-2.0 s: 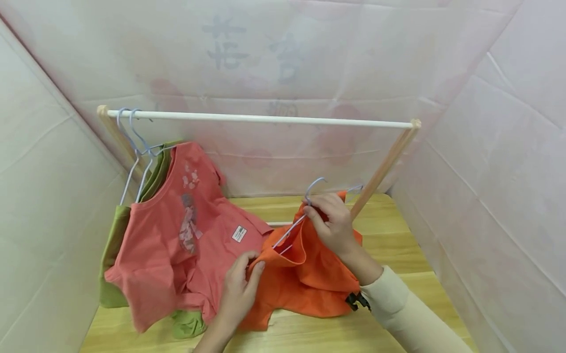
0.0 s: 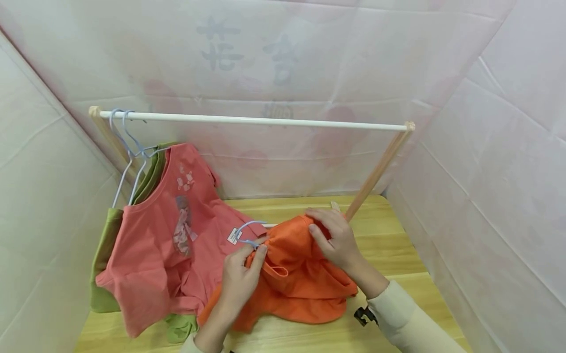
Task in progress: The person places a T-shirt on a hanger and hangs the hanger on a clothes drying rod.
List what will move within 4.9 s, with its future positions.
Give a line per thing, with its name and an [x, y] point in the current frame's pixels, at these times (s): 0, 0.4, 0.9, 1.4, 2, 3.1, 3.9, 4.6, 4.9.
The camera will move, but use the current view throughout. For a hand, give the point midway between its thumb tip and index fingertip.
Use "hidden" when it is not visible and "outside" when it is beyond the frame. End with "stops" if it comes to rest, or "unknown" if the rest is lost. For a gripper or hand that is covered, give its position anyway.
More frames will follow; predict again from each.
light blue wire hanger: [252, 243] [252, 244] [251, 245] [263, 241] [277, 235] [298, 224] [289, 227] stops
left hand: [267, 257] [269, 246] [268, 249] [273, 249] [267, 251] [243, 260] [255, 258] [259, 265] [259, 271]
right hand: [312, 221] [320, 218] [332, 214] [302, 225] [288, 239] [309, 222] [309, 225] [316, 219] [316, 220]

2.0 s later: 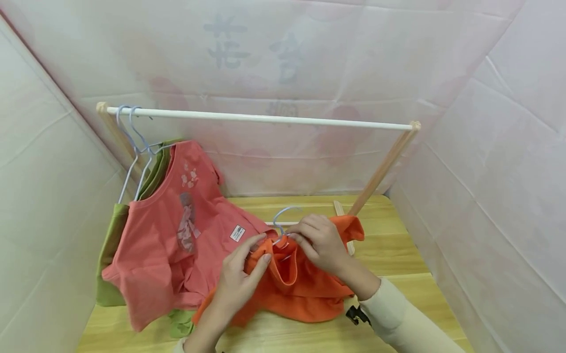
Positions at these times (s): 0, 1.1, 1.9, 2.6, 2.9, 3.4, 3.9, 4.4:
orange T-shirt: [292, 280] [294, 280] [296, 281] [295, 279] [295, 279] [292, 277] [290, 277] [260, 251]
light blue wire hanger: [281, 233] [302, 222] [293, 225] [294, 224] [292, 225] [295, 217] [294, 206] [238, 173]
left hand: [271, 249] [247, 257] [259, 255] [263, 262] [263, 269] [260, 265] [250, 263] [208, 239]
right hand: [291, 237] [313, 221] [313, 224] [320, 217] [320, 218] [327, 218] [317, 201] [326, 201]

